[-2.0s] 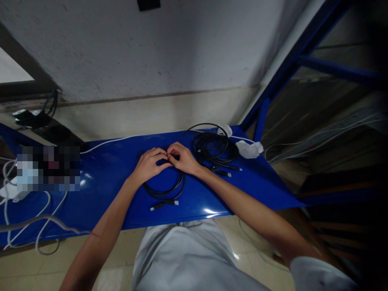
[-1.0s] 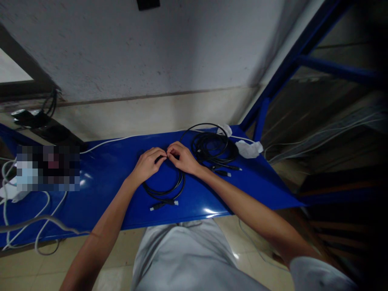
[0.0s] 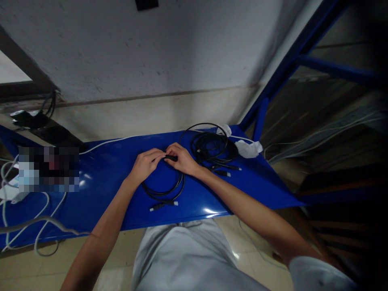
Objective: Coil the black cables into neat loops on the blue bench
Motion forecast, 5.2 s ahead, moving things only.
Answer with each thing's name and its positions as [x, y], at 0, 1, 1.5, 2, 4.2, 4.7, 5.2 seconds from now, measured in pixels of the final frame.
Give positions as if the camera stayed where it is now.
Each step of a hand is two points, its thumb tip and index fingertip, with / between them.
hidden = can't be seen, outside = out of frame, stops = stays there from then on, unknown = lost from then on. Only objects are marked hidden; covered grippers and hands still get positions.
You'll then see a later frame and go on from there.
black cable coil: [162, 178] [162, 179] [162, 184] [162, 184] [162, 184] [162, 184] [135, 190]
left hand: [164, 156]/[168, 155] [166, 157]/[167, 156] [139, 153]/[138, 147] [64, 175]/[61, 167] [74, 175]/[70, 167] [82, 175]/[78, 170] [80, 176]/[78, 172]
right hand: [166, 159]/[166, 156] [164, 159]/[164, 154] [169, 151]/[167, 149] [167, 154]/[163, 152] [177, 146]/[176, 146] [168, 175]/[172, 165] [144, 174]/[147, 171]

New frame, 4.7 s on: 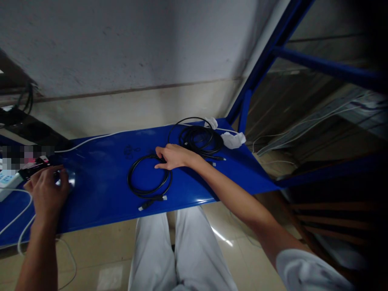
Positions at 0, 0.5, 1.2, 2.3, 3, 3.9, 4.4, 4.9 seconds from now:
black cable coil: [150, 176] [123, 184] [118, 185] [118, 185] [109, 187] [97, 187] stops
black cable coil: [193, 137] [193, 137] [194, 141] [179, 149] [152, 186] [151, 173] stops
left hand: [67, 172]/[63, 167] [65, 172]/[63, 169] [65, 173]/[64, 170] [60, 177]/[64, 172] [121, 208]/[120, 198] [165, 193]/[163, 177] [163, 192]/[160, 189] [159, 190]/[162, 188]
right hand: [156, 167]/[160, 158] [132, 168]/[135, 165] [193, 151]/[190, 150] [172, 164]/[179, 159] [147, 221]/[159, 203] [138, 152]/[136, 147] [149, 146]/[146, 147] [168, 188]/[161, 184]

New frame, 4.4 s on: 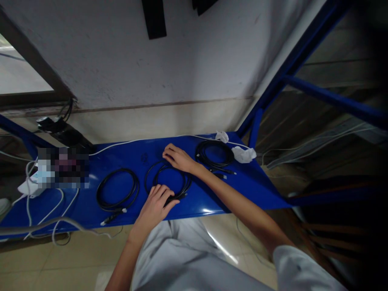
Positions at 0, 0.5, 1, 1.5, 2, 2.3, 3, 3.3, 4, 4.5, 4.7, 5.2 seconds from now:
black cable coil: [168, 181] [168, 182] [168, 180] [171, 182] [174, 180] [175, 178] stops
left hand: [178, 201]/[175, 197] [174, 199]/[176, 197] [172, 197]/[177, 198] [162, 201]/[172, 197] [175, 191]/[172, 196] [171, 167]/[168, 159] [172, 162]/[174, 161] [174, 161]/[177, 159] [178, 164]/[178, 159] [176, 161]/[179, 160] stops
right hand: [165, 157]/[163, 157] [183, 198]/[177, 194] [183, 200]/[175, 197] [198, 189]/[192, 188] [174, 157]/[173, 158] [175, 162]/[172, 163] [178, 159]/[175, 162] [178, 157]/[177, 159] [177, 156]/[178, 158] [177, 156]/[178, 159] [178, 157]/[177, 159] [179, 159]/[176, 162]

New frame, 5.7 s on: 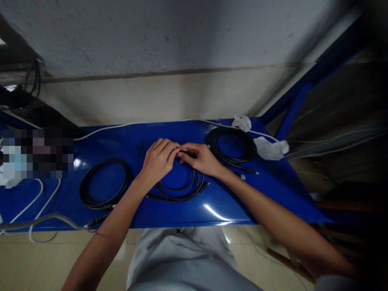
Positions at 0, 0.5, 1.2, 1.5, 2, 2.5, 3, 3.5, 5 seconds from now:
right hand: [178, 155]/[177, 154] [179, 152]/[177, 154] [178, 154]/[177, 155] [179, 154]/[178, 155] [178, 154]/[181, 152] [179, 153]/[181, 153] [179, 153]/[181, 153] [180, 153]/[182, 152] [179, 150]/[181, 146]

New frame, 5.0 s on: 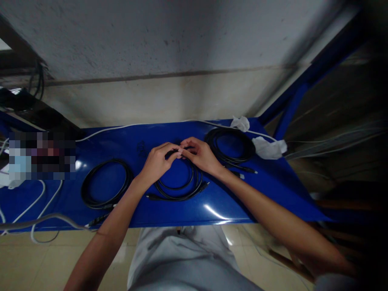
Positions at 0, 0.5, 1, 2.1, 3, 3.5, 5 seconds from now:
black cable coil: [178, 176] [176, 176] [174, 175] [107, 179] [100, 179] stops
black cable coil: [229, 146] [229, 146] [229, 146] [229, 146] [229, 150] [226, 147] [186, 140]
left hand: [180, 153]/[183, 150] [177, 153]/[179, 153] [178, 155]/[180, 156] [109, 162]/[109, 160] [153, 149]/[158, 140] [165, 148]/[169, 141] [148, 144]/[151, 140]
right hand: [179, 150]/[181, 146] [179, 157]/[182, 155] [184, 202]/[186, 194] [92, 214]/[103, 197] [225, 171]/[225, 155] [218, 161]/[220, 154] [182, 140]/[188, 137]

